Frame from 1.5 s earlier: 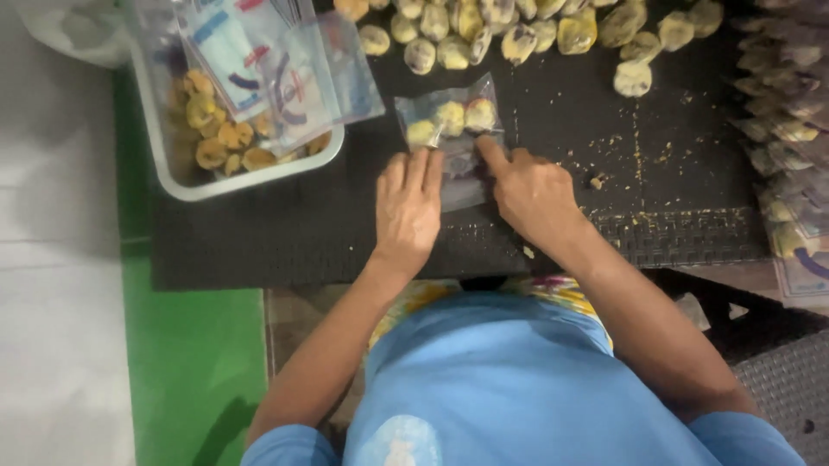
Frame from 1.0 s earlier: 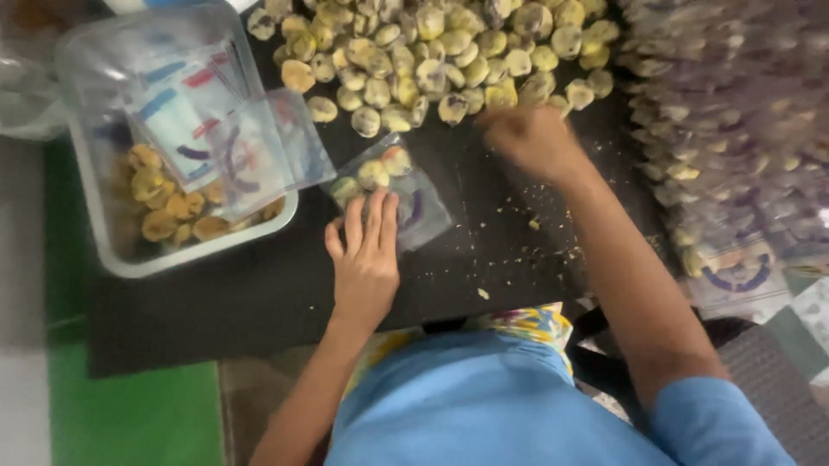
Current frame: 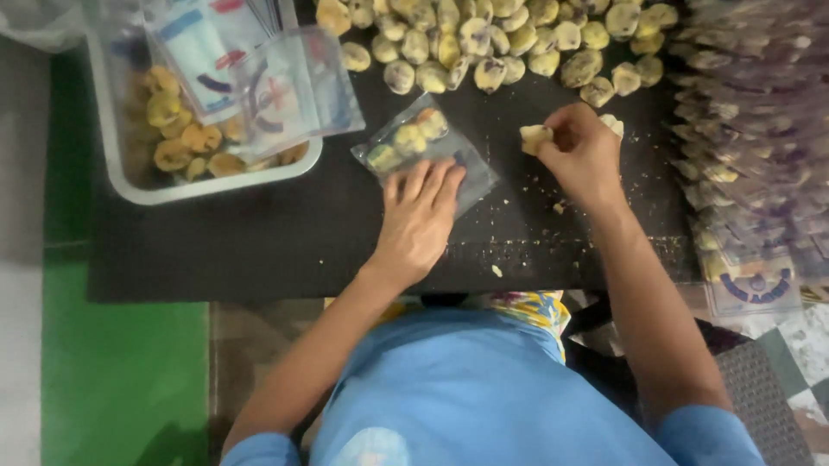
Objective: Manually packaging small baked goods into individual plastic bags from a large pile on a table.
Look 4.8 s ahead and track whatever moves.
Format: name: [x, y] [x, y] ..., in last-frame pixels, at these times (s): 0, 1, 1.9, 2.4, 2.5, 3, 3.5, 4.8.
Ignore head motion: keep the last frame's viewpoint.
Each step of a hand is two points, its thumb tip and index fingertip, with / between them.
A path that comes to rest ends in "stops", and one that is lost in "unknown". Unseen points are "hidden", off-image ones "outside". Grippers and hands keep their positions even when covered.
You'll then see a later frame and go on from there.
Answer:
clear printed plastic bag: [425, 155] [439, 157] [429, 155] [425, 156] [423, 156] [412, 158] [401, 157] [433, 161]
small round yellow pastry: [626, 79] [626, 79] [629, 71] [489, 227] [469, 221] [463, 191] [440, 167] hidden
left hand: [451, 202]/[462, 169] [468, 197]/[475, 168] [464, 195]/[472, 168] [455, 190]/[467, 168] [455, 189]/[466, 168] [454, 195]/[455, 173] [414, 193]/[422, 171] [403, 209]/[403, 215]
right hand: [547, 147]/[549, 128] [601, 153]/[615, 119] [633, 98]/[624, 62] [495, 226]/[497, 200] [488, 205]/[498, 185] [466, 234]/[481, 174] [459, 186]/[454, 181] [434, 204]/[433, 202]

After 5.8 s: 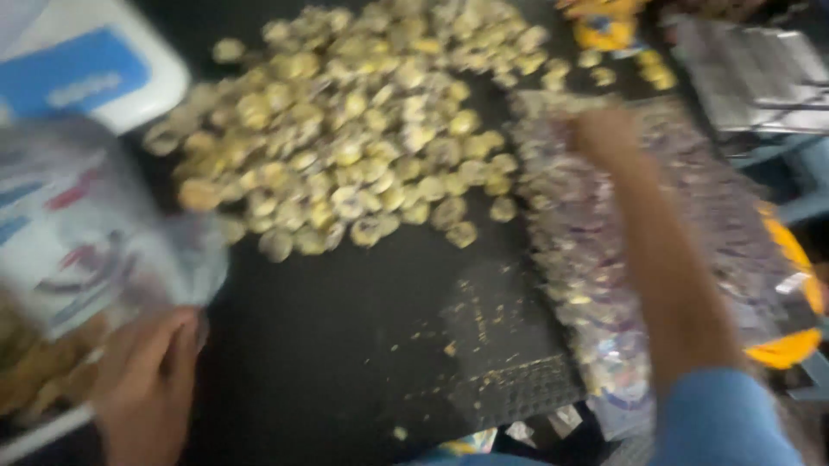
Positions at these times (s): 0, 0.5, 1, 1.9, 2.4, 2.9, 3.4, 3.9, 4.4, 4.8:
clear printed plastic bag: [162, 278] [120, 288] [140, 359] [342, 341] [341, 325] [319, 385] [311, 363] [305, 345] [315, 341] [294, 361]
small round yellow pastry: [461, 234] [461, 234] [461, 234] [461, 234] [461, 234] [432, 250] [400, 267] hidden hidden hidden
small round yellow pastry: hidden hidden hidden hidden hidden hidden hidden [451, 303] [414, 369] hidden
left hand: [185, 326]/[187, 317] [94, 309]/[80, 328] [118, 363]/[118, 367] [328, 359]/[329, 384] [304, 375]/[298, 344] [289, 440]/[332, 404] [332, 403]/[327, 379] [352, 390]/[343, 355] [341, 377]/[353, 348] [338, 392]/[334, 362]
right hand: [577, 146]/[586, 142] [422, 205]/[411, 186] [159, 394]/[139, 360] [351, 355]/[355, 355] [350, 360]/[350, 370] [398, 193]/[414, 164] [398, 286]/[404, 273] [359, 382]/[352, 377] [413, 365]/[431, 346] [418, 331]/[418, 324]

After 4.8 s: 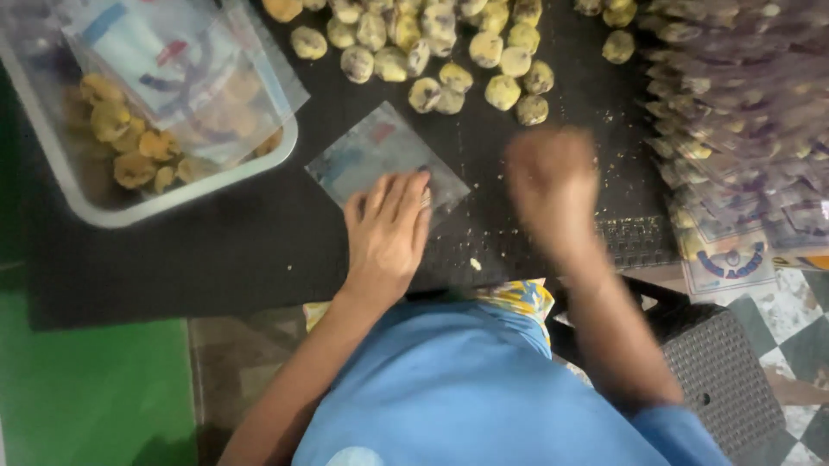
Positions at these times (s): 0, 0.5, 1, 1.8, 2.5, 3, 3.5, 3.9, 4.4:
clear printed plastic bag: [386, 168] [385, 171] [378, 175] [369, 168] [353, 162] [364, 156] stops
small round yellow pastry: [532, 110] [520, 151] [436, 224] [401, 183] [364, 124] [372, 128] [375, 129] stops
small round yellow pastry: [425, 95] [425, 95] [425, 95] [425, 95] [425, 95] [466, 154] hidden hidden hidden
small round yellow pastry: [448, 100] [448, 100] [448, 100] [448, 100] [448, 100] [448, 100] [451, 115] [433, 198] [410, 190]
small round yellow pastry: [503, 92] [503, 92] [503, 92] [503, 92] [503, 92] [503, 92] [503, 92] [503, 92] [489, 107]
left hand: [426, 205]/[427, 171] [421, 206]/[427, 173] [412, 207]/[424, 182] [353, 202]/[359, 201] [316, 200]/[319, 164] [401, 188]/[398, 150] [409, 190]/[398, 154] [399, 188]/[401, 153] [418, 187]/[410, 149]
right hand: [511, 161]/[513, 152] [515, 159]/[531, 145] [428, 245]/[454, 204] [422, 201]/[416, 197] [407, 203]/[393, 141] [468, 142]/[482, 126] [466, 129]/[455, 96] [431, 209]/[456, 193] [483, 122]/[488, 92]

